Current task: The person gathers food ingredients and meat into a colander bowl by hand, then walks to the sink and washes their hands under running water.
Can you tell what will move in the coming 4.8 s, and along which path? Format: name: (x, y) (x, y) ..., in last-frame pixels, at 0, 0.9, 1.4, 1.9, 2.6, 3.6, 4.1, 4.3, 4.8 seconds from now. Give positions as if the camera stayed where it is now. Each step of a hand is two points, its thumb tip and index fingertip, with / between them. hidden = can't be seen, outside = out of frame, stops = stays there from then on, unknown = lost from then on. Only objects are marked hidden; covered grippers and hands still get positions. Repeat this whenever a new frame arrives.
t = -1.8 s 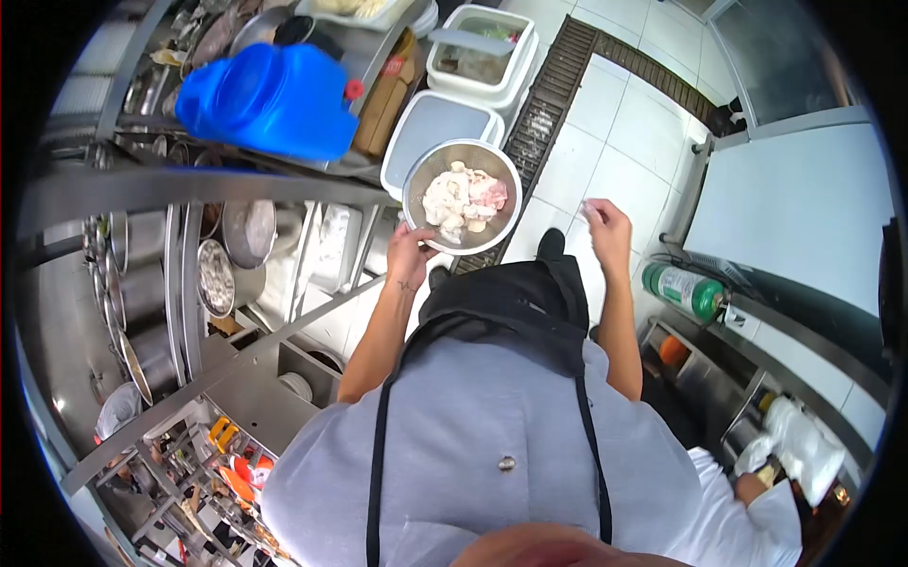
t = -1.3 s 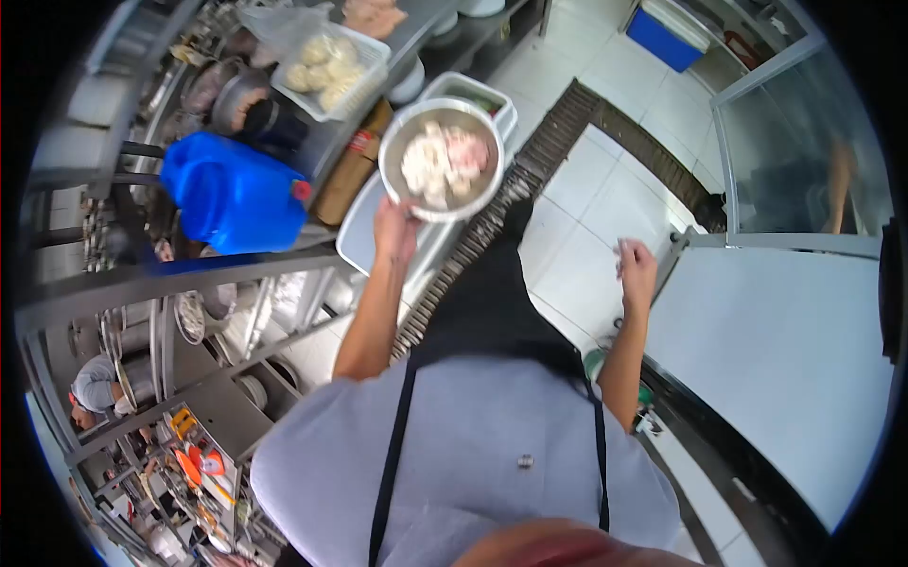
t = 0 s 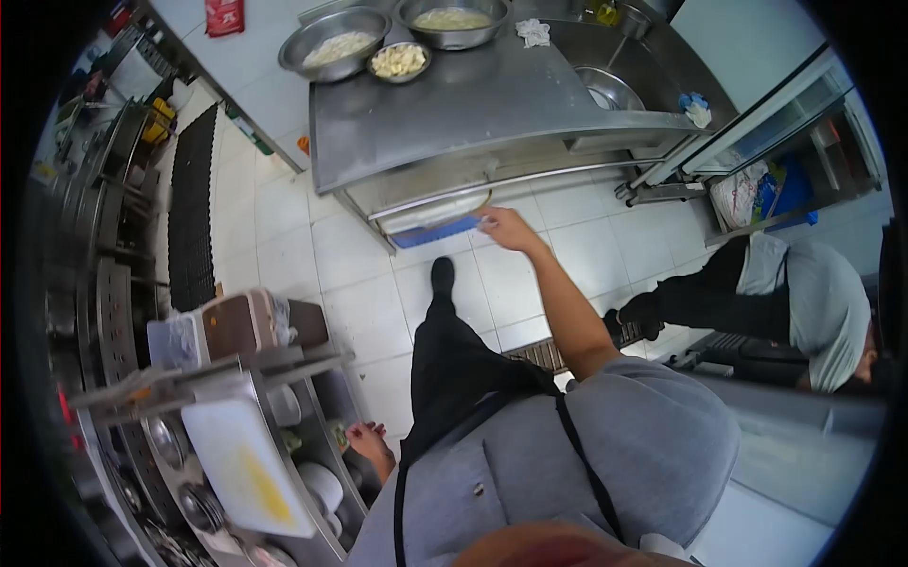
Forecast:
left hand: (358, 418)/(360, 421) (607, 29)/(609, 19) (586, 41)/(586, 43) (584, 31)/(586, 37) (594, 26)/(602, 28) (588, 27)/(592, 30) (592, 39)/(592, 51) (594, 38)/(597, 54) (593, 45)/(591, 52)
right hand: (481, 230)/(480, 220) (662, 78)/(658, 78) (592, 29)/(590, 29) (582, 26)/(582, 25) (592, 32)/(590, 31) (589, 33)/(586, 34) (594, 21)/(593, 25) stops

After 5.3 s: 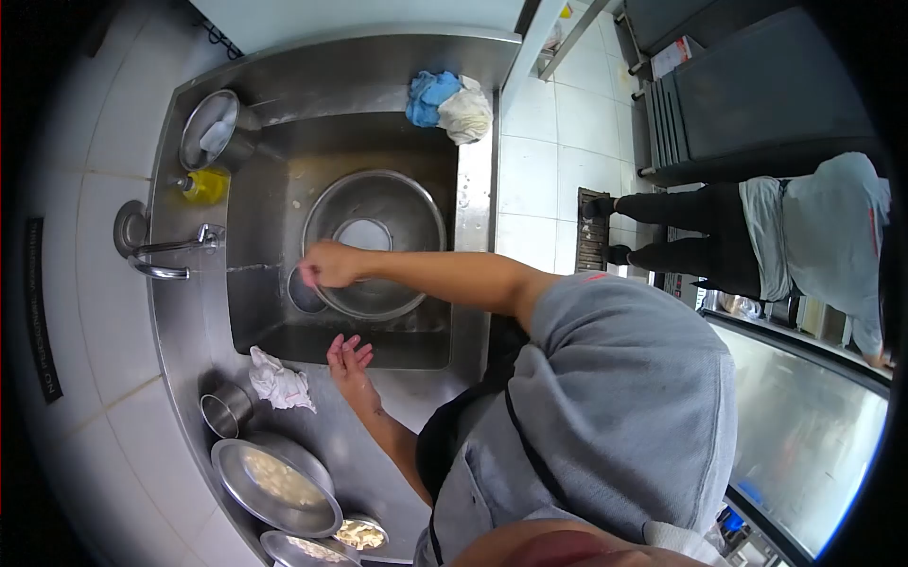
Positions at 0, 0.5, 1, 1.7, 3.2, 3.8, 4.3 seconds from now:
left hand: (332, 350)/(343, 337) (374, 284)/(365, 268) (330, 295)/(368, 291) (318, 314)/(339, 309) (322, 380)/(321, 334) (323, 328)/(328, 280) (329, 322)/(333, 278)
right hand: (318, 280)/(309, 282) (457, 248)/(443, 244) (497, 164)/(494, 163) (441, 189)/(434, 182) (501, 168)/(484, 167) (526, 140)/(511, 140) (515, 133)/(499, 132)

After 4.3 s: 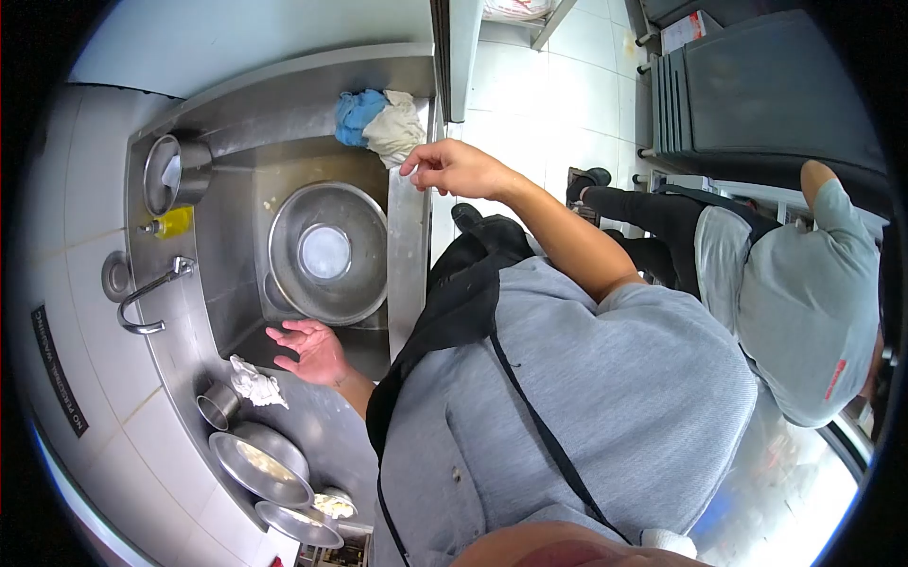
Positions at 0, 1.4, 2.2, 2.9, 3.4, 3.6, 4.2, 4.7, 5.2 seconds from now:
left hand: (272, 360)/(267, 330) (332, 363)/(324, 350) (469, 150)/(450, 130) (396, 274)/(355, 248) (317, 326)/(305, 311) (296, 329)/(287, 314) (281, 330)/(276, 320) (281, 336)/(274, 328) (276, 311)/(269, 302)
right hand: (417, 180)/(404, 177) (370, 283)/(349, 278) (502, 99)/(490, 91) (546, 225)/(541, 224) (728, 343)/(740, 340) (773, 410)/(784, 417) (785, 466)/(785, 482) (799, 439)/(800, 456) (797, 471)/(804, 461)

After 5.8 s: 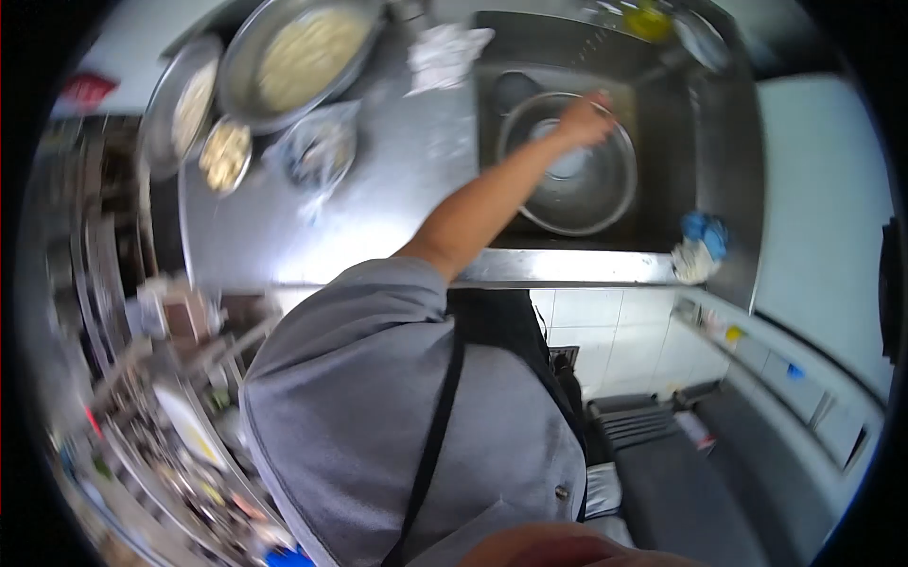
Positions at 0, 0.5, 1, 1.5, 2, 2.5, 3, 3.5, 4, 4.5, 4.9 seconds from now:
left hand: (609, 120)/(603, 106) (567, 190)/(560, 169) (565, 211)/(562, 189) (557, 257)/(562, 233) (554, 193)/(556, 181) (609, 180)/(610, 173) (608, 170)/(605, 164) (578, 45)/(589, 59) (569, 48)/(587, 62) (568, 77)/(569, 79) (586, 99)/(584, 103)
right hand: (704, 533)/(710, 532) (721, 422)/(734, 423) (677, 490)/(689, 504) outside (615, 543)/(614, 555) (564, 565)/outside outside (657, 551)/outside (672, 510)/(682, 519) (629, 490)/(642, 488) (603, 490)/(612, 489)

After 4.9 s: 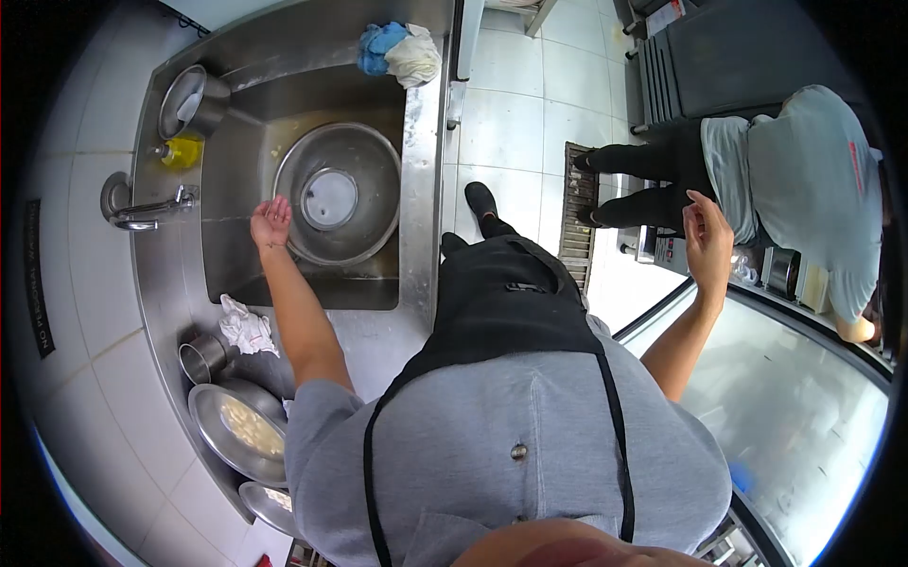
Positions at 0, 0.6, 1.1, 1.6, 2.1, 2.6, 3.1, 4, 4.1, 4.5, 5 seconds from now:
left hand: (263, 203)/(269, 201) (267, 197)/(274, 190) (282, 223)/(290, 215) (295, 250)/(302, 239) (292, 249)/(300, 240) (290, 257)/(300, 248) (285, 268)/(293, 254) (283, 253)/(291, 242) (283, 247)/(292, 237) (284, 228)/(294, 219) (290, 226)/(299, 217)
right hand: (688, 209)/(691, 194) (757, 304)/(747, 291) (754, 340)/(744, 317) (783, 345)/(774, 314) (783, 332)/(779, 303) (784, 330)/(777, 303) (777, 339)/(772, 311) (769, 333)/(774, 308) (763, 336)/(771, 314) (768, 341)/(779, 315) (781, 288)/(791, 271)

